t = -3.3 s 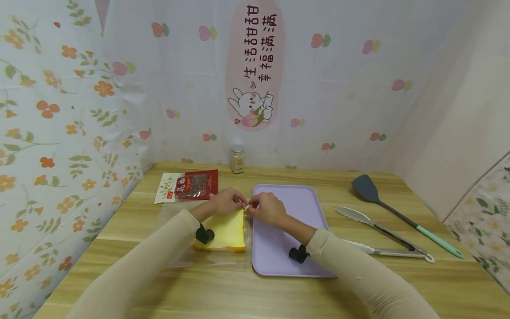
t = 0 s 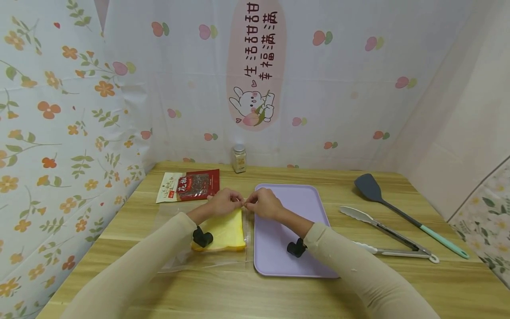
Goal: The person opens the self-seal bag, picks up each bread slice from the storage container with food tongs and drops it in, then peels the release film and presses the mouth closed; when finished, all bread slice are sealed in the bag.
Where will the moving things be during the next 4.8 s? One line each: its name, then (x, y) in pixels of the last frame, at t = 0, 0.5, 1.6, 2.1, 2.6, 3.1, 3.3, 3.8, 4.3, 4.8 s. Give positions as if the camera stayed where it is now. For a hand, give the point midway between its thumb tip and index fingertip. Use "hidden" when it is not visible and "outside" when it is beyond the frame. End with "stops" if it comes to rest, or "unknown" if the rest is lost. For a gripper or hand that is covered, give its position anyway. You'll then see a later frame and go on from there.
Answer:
thin clear release film strip: hidden hidden hidden hidden hidden hidden hidden (247, 229) (250, 239) (266, 258)
right hand: (248, 207) (248, 206) (247, 206) (248, 205) (248, 205) (249, 205) (249, 205) (255, 207) (259, 226) (290, 266)

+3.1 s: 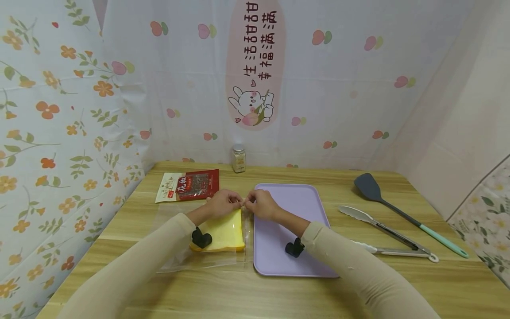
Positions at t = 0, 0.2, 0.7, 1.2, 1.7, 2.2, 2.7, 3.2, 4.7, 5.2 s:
thin clear release film strip: hidden hidden (247, 229) (249, 239) (266, 258) (298, 261) (325, 264) (348, 266) (352, 258) (352, 258)
left hand: (244, 206) (244, 205) (242, 204) (242, 203) (242, 203) (242, 203) (242, 202) (240, 204) (227, 206) (223, 196)
right hand: (249, 205) (249, 205) (255, 206) (259, 226) (289, 266) (325, 312) (377, 264) (358, 225) (239, 259) (245, 244)

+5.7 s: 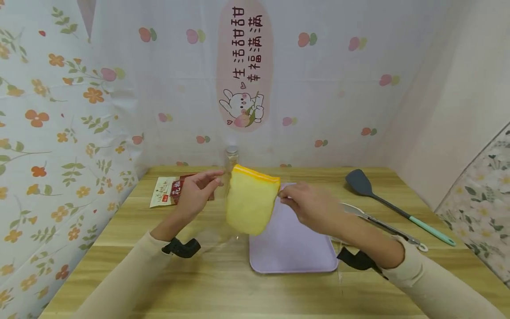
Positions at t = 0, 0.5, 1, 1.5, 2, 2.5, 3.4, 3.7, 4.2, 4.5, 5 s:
clear self-seal bag with bread slices: (247, 210) (276, 186) (280, 187) (280, 193) (283, 193) (289, 201) (291, 209) (289, 213) (288, 205) (287, 205) (268, 208)
left hand: (225, 176) (242, 146) (241, 149) (241, 151) (238, 146) (242, 164) (238, 180) (239, 178) (242, 171) (243, 171) (263, 155)
right hand: (283, 203) (322, 150) (327, 154) (327, 160) (338, 146) (334, 157) (345, 167) (343, 167) (333, 170) (333, 173) (317, 189)

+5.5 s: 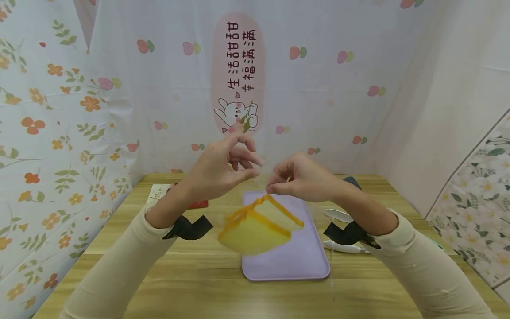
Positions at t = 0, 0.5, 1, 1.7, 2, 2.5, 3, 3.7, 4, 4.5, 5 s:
clear self-seal bag with bread slices: (257, 218) (257, 217) (259, 219) (256, 209) (255, 205) (239, 208) (220, 224) (207, 231) (207, 234) stops
left hand: (259, 165) (259, 165) (240, 171) (230, 170) (224, 171) (202, 179) (185, 192) (176, 196) (178, 197) stops
right hand: (271, 193) (279, 194) (305, 203) (315, 192) (306, 181) (285, 179) (263, 193) (245, 195) (243, 196) stops

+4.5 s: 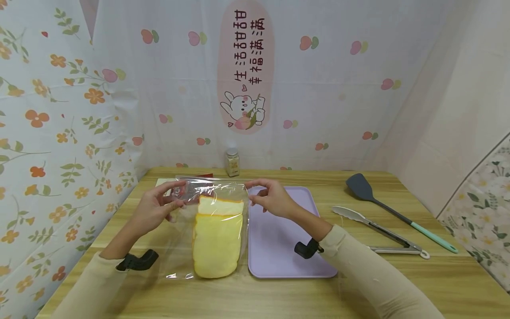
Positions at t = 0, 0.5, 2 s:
left hand: (186, 193) (186, 194) (193, 206)

